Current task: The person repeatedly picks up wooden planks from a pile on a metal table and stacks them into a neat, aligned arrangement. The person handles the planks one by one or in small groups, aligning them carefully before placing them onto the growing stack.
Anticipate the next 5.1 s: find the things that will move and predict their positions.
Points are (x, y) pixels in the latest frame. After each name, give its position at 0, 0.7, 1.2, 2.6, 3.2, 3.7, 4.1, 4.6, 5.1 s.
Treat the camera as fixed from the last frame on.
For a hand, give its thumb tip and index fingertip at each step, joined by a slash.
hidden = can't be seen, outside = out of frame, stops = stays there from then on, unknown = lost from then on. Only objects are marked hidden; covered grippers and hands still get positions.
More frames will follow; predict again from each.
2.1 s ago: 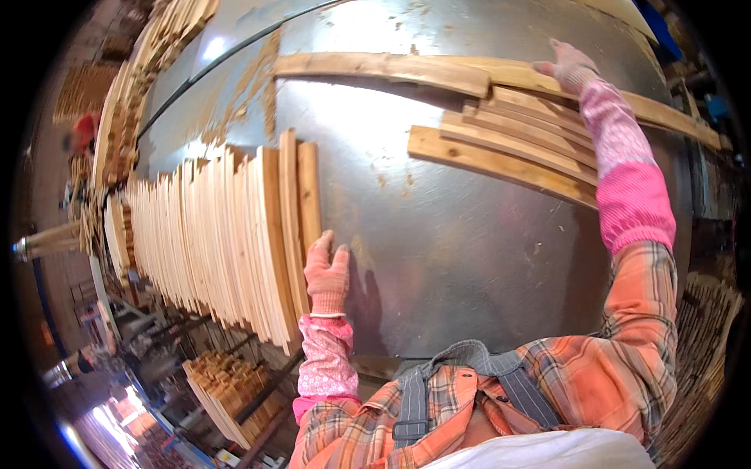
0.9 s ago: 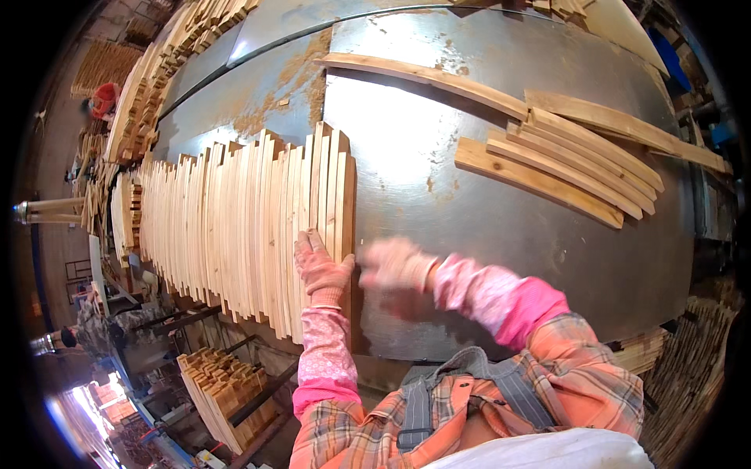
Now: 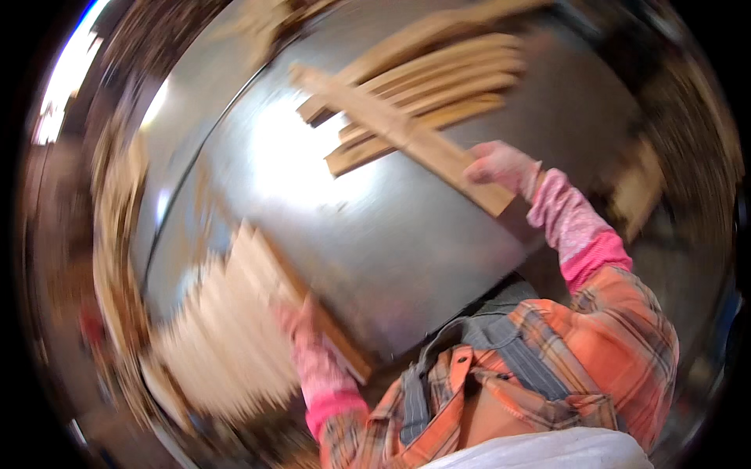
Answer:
long wooden plank: (405, 131) (653, 232) (642, 221) hidden hidden hidden hidden hidden hidden
pair of narrow wooden planks: hidden (330, 83) (330, 83) (336, 201) (338, 209) (383, 250) (329, 273) (315, 271) (320, 259)
broad wooden plank: hidden hidden (457, 29) (457, 29) (354, 97) (348, 96) (318, 118) (367, 75) (367, 75)
left hand: (312, 298)/(276, 303) (362, 236)/(333, 217) (409, 238)/(377, 234) (358, 212)/(337, 222) (349, 212)/(334, 226) (419, 263)/(407, 266) (367, 287)/(349, 290) (350, 303)/(316, 294) (341, 311)/(311, 303)
right hand: (468, 173)/(459, 169) (633, 260)/(633, 263) (640, 218)/(642, 216) (397, 130)/(390, 105) (398, 84)/(391, 62) (411, 70)/(387, 50) (395, 98)/(360, 81) (382, 354)/(373, 328) (403, 72)/(379, 55)

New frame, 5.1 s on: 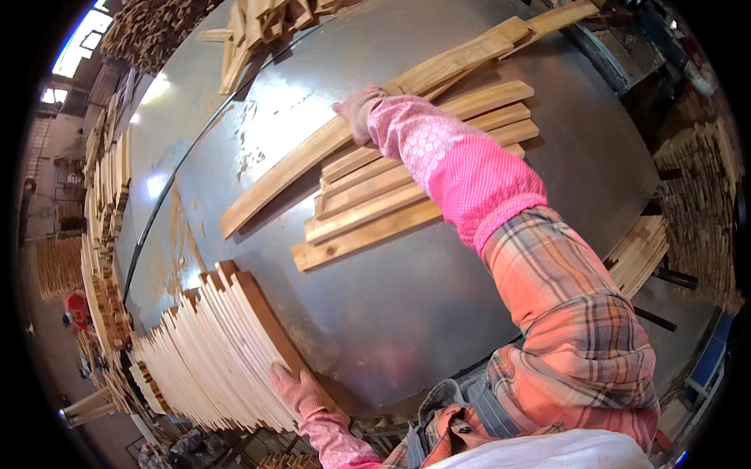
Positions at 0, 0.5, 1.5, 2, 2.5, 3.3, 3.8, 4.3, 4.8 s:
broad wooden plank: (303, 158) (303, 158) (303, 158) (249, 243) (280, 330) (280, 350) hidden hidden hidden
long pale wooden plank: (440, 68) (378, 84) (292, 161) (265, 218) (293, 322) (295, 342) (295, 342) (295, 342) hidden
short wooden offcut: hidden hidden (385, 248) (367, 345) hidden hidden hidden hidden hidden
bunch of narrow wooden slats: (393, 188) (393, 188) (393, 188) (393, 188) (393, 188) (386, 202) (379, 232) (321, 255) (288, 344)
left hand: (300, 373)/(273, 364) (310, 343)/(282, 332) (412, 282)/(358, 266) (402, 397)/(357, 382) (312, 347)/(276, 340) (377, 234)/(378, 231) (364, 232)/(361, 233) (327, 254)/(296, 243) (310, 342)/(277, 321)
right hand: (367, 127)/(342, 103) (415, 80)/(393, 63) (343, 205)/(343, 170) (320, 230)/(292, 190) (351, 397)/(348, 371) (420, 181)/(432, 149) (412, 238)/(416, 229) (329, 245)/(335, 227) (320, 324)/(296, 306)

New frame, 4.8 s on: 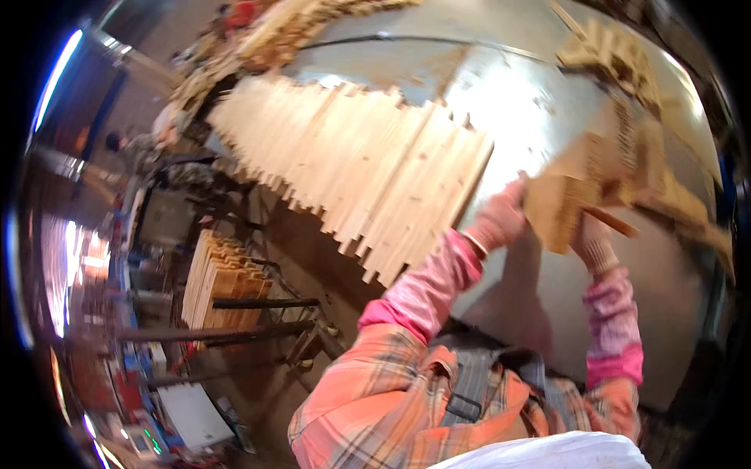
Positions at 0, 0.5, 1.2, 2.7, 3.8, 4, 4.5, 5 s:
bunch of narrow wooden slats: (569, 188) (487, 232) (556, 210) (556, 210) hidden hidden hidden hidden
narrow wooden plank: hidden (611, 184) (616, 181) (582, 233) (500, 248) (493, 241) stops
knotty wooden plank: hidden hidden (688, 227) (617, 293) (516, 244) (507, 241) stops
pair of wide wooden planks: hidden (598, 269) (598, 269) (598, 269) (598, 269) (598, 269) (582, 271) (541, 253)
left hand: (533, 208)/(527, 177) (474, 232)/(477, 212) (514, 246)/(519, 233) (555, 311)/(555, 308) (477, 335)/(463, 328) (470, 356)/(463, 343) (509, 312)/(509, 290) (537, 293)/(527, 287)
right hand: (549, 209)/(552, 186) (498, 242)/(506, 241) (624, 180)/(625, 172) (615, 321)/(611, 320) (491, 301)/(503, 285) (537, 291)/(555, 277) (573, 303)/(606, 292) (548, 276)/(554, 271)

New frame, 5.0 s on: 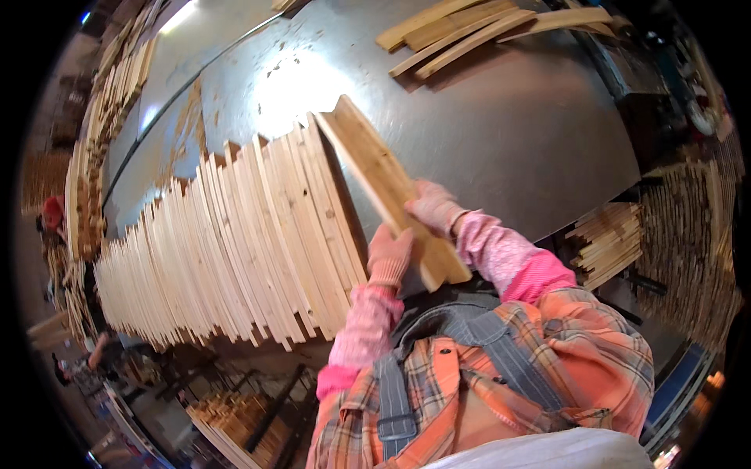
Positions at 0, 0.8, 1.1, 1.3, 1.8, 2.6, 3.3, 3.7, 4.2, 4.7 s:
pair of wide wooden planks: (387, 190) (339, 181) (339, 181) (339, 181) (339, 181) (339, 181) (339, 181) (339, 181) (339, 181) hidden
flat knotty wooden plank: (475, 42) (445, 58) (480, 78) (515, 44) (503, 49) (480, 147) (474, 160) (437, 157) (425, 166) (390, 173)
bunch of wooden planks: (452, 29) (452, 29) (452, 29) (443, 22) (459, 70) (439, 161) (434, 163) (401, 164) (403, 172) (367, 182)
left hand: (414, 229)/(402, 229) (400, 105)/(376, 102) (451, 105)/(436, 104) (415, 29)/(386, 14) (454, 89)/(429, 88) (437, 184)/(436, 178) (454, 188)/(427, 186) (433, 213)/(377, 192) (421, 204)/(403, 204) (383, 192)/(357, 175)
right hand: (411, 204)/(413, 191) (432, 96)/(434, 104) (475, 98)/(471, 101) (505, 58)/(505, 63) (491, 81)/(488, 82) (473, 170)/(463, 172) (466, 180)/(468, 177) (432, 182)/(442, 174) (424, 184)/(425, 175) (398, 218)/(402, 208)

